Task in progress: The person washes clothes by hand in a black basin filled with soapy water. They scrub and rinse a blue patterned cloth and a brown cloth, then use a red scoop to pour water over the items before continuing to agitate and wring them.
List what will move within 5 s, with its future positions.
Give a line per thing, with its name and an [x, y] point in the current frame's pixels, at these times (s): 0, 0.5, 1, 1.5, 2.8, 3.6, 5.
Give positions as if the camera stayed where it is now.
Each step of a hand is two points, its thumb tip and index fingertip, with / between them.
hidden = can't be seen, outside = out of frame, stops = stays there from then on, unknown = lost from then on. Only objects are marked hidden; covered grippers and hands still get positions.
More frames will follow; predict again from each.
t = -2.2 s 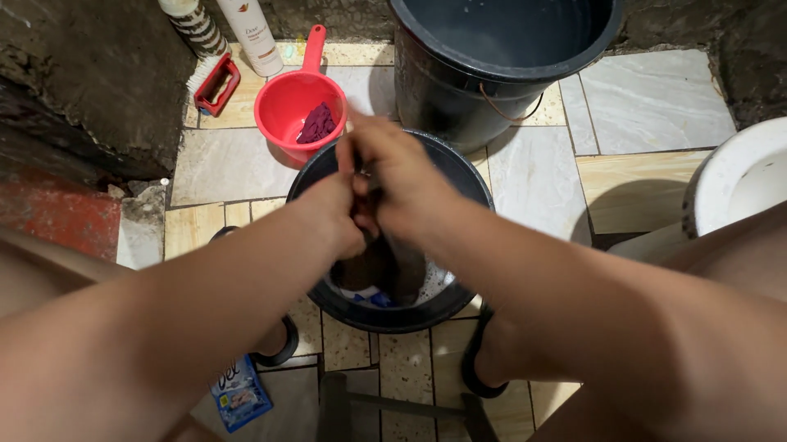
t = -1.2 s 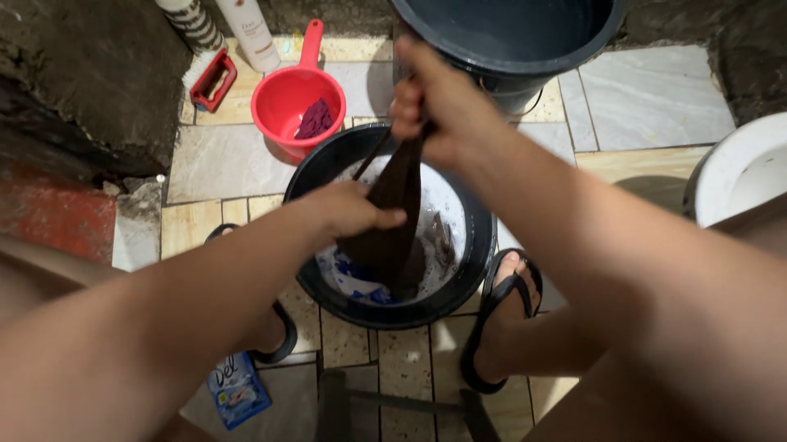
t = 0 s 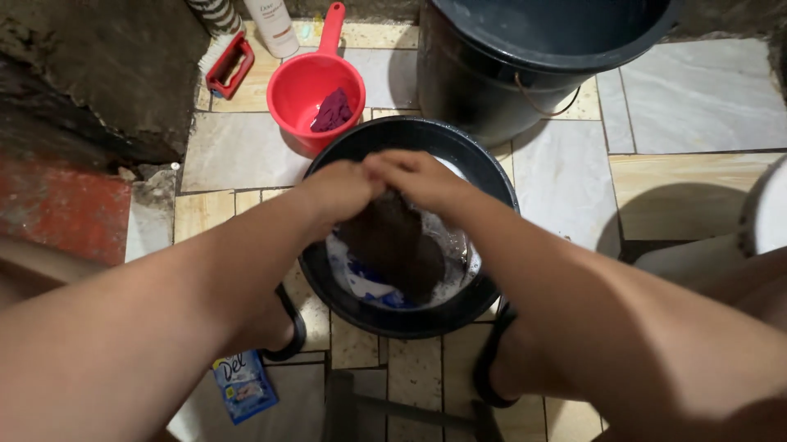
brown cloth garment: [386, 239] [416, 246] [428, 253] [429, 227] [433, 251] [414, 223] [429, 248]
left hand: [384, 179]/[383, 185] [381, 132]/[392, 155] [393, 139]/[415, 150] [432, 135]/[423, 169] [388, 157]/[411, 169] [396, 115]/[410, 131] [391, 150]/[406, 164]
right hand: [378, 165]/[369, 173] [397, 82]/[395, 121] [372, 135]/[387, 141] [435, 192]/[435, 192] [384, 153]/[399, 163] [400, 141]/[413, 161] [418, 138]/[420, 176]

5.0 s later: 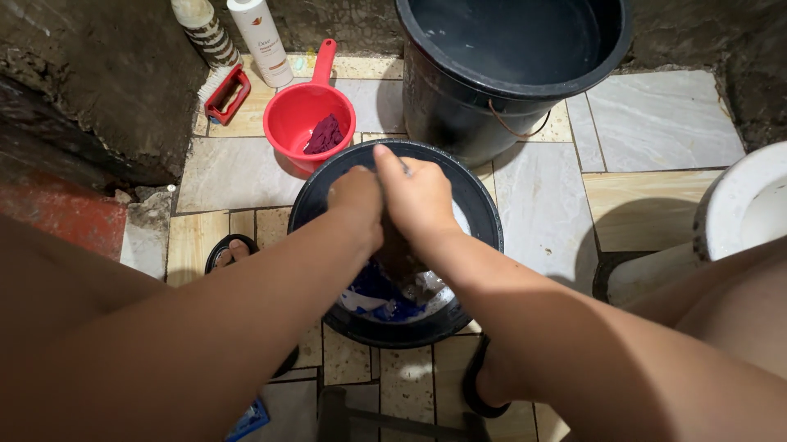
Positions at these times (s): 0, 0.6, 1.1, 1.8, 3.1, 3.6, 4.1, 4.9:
brown cloth garment: [397, 254] [395, 232] [395, 255] [367, 274] [376, 261] [389, 280] [387, 251] [423, 171]
left hand: [359, 166]/[374, 179] [368, 168]/[380, 192] [366, 191]/[386, 200] [347, 226]/[338, 240] [328, 178]/[362, 182] [365, 186]/[384, 189] [348, 166]/[356, 182] [388, 179]/[393, 189]
right hand: [380, 153]/[385, 188] [410, 153]/[402, 173] [372, 164]/[374, 182] [418, 213]/[409, 236] [316, 192]/[322, 189] [353, 179]/[364, 186] [377, 196]/[374, 207] [430, 95]/[411, 115]

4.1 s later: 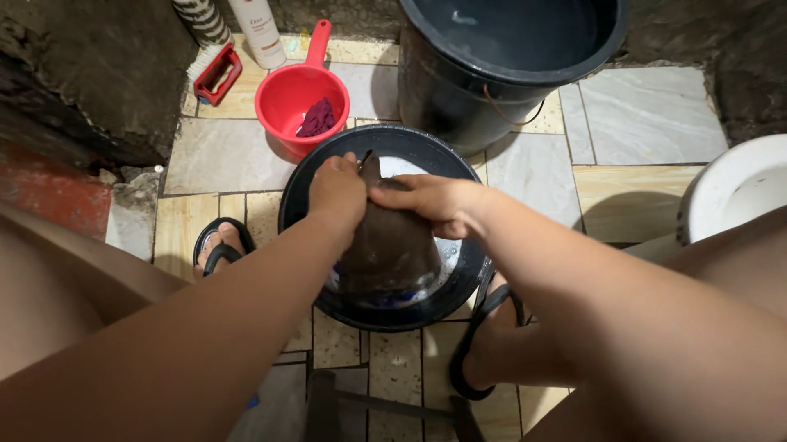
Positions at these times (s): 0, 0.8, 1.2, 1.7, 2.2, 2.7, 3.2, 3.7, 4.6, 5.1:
brown cloth garment: [386, 243] [426, 163] [409, 239] [358, 189] [393, 262] [402, 253] [371, 292] [367, 295] [373, 302] [383, 289]
left hand: [350, 156]/[357, 173] [391, 170]/[395, 180] [386, 212]/[383, 234] [370, 204]/[388, 214] [368, 198]/[398, 219] [386, 214]/[381, 215] [350, 207]/[364, 222] [350, 194]/[371, 206] [345, 194]/[384, 211] [360, 180]/[385, 202]
right hand: [378, 188]/[375, 199] [437, 85]/[416, 106] [418, 198]/[411, 192] [329, 200]/[357, 212] [370, 196]/[397, 211] [401, 218]/[400, 222] [329, 214]/[351, 221] [331, 196]/[343, 207] [315, 211]/[338, 227] [355, 189]/[366, 193]

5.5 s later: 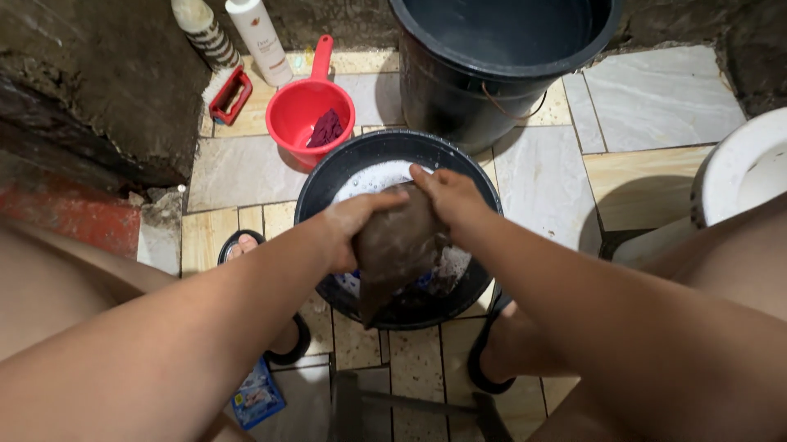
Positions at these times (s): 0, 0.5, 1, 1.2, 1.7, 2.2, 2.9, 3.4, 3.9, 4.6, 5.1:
brown cloth garment: [396, 248] [384, 250] [390, 252] [392, 254] [391, 241] [379, 234] [387, 240] [384, 259] [379, 270] [354, 271] [376, 269]
left hand: [401, 190]/[414, 209] [355, 189]/[354, 195] [383, 203]/[380, 211] [377, 204]/[373, 196] [376, 191]/[364, 188] [359, 197]/[351, 181] [386, 200]/[371, 176] [364, 221]/[368, 219] [361, 239]/[365, 230] [333, 179]/[352, 200] [343, 173]/[364, 176]
right hand: [414, 170]/[419, 192] [389, 230]/[397, 232] [405, 235]/[407, 226] [391, 220]/[395, 224] [409, 238]/[408, 232] [415, 251]/[388, 221] [402, 224]/[401, 199] [417, 233]/[423, 219] [437, 201]/[425, 208] [342, 189]/[358, 190] [324, 163]/[332, 180]

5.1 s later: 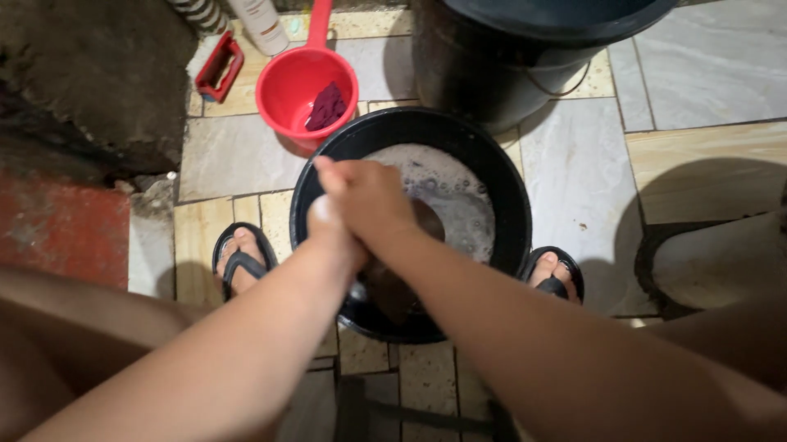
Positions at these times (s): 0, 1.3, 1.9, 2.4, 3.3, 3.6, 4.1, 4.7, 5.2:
brown cloth garment: [391, 282] [396, 266] [380, 283] [382, 264] [386, 253] [358, 263] [364, 283] [368, 268] [371, 299]
left hand: [349, 170]/[374, 171] [367, 168]/[382, 174] [400, 260]/[387, 249] [390, 235]/[400, 229] [372, 166]/[392, 174] [399, 218]/[375, 242] [397, 203]/[399, 216] [381, 182]/[397, 181] [369, 178]/[385, 191]
right hand: [326, 164]/[338, 181] [347, 157]/[358, 181] [478, 202]/[469, 206] [379, 192]/[383, 207] [364, 157]/[363, 178] [394, 195]/[388, 217] [458, 209]/[452, 215] [396, 154]/[393, 176] [371, 168]/[372, 194]

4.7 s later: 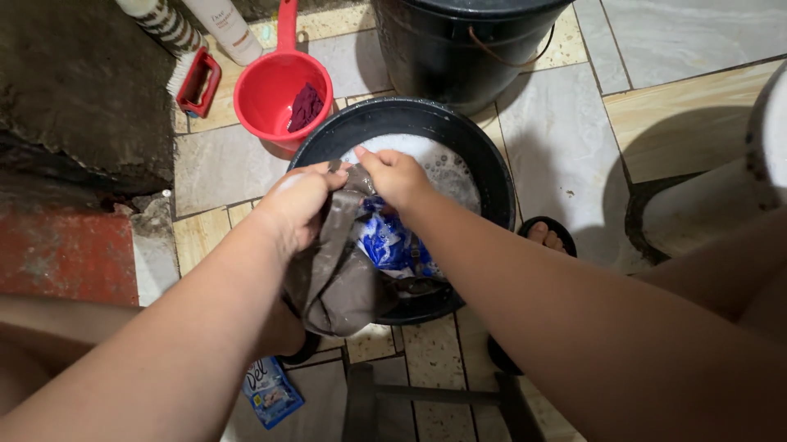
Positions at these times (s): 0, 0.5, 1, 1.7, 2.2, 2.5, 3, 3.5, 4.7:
brown cloth garment: [338, 264] [340, 295] [363, 291] [357, 286] [355, 283] [355, 280] [353, 265] [353, 274] [349, 297]
left hand: [343, 176]/[360, 173] [332, 172]/[349, 184] [341, 182]/[361, 195] [332, 154]/[355, 169] [330, 157]/[348, 169] [325, 154]/[344, 163] [343, 151]/[355, 167] [324, 163]/[342, 168] [310, 161]/[331, 171]
right hand: [357, 145]/[358, 169] [323, 163]/[330, 189] [333, 173]/[354, 194] [332, 161]/[342, 171] [314, 157]/[328, 181] [325, 157]/[338, 169] [449, 199]/[443, 207] [293, 149]/[315, 179] [293, 159]/[304, 182]

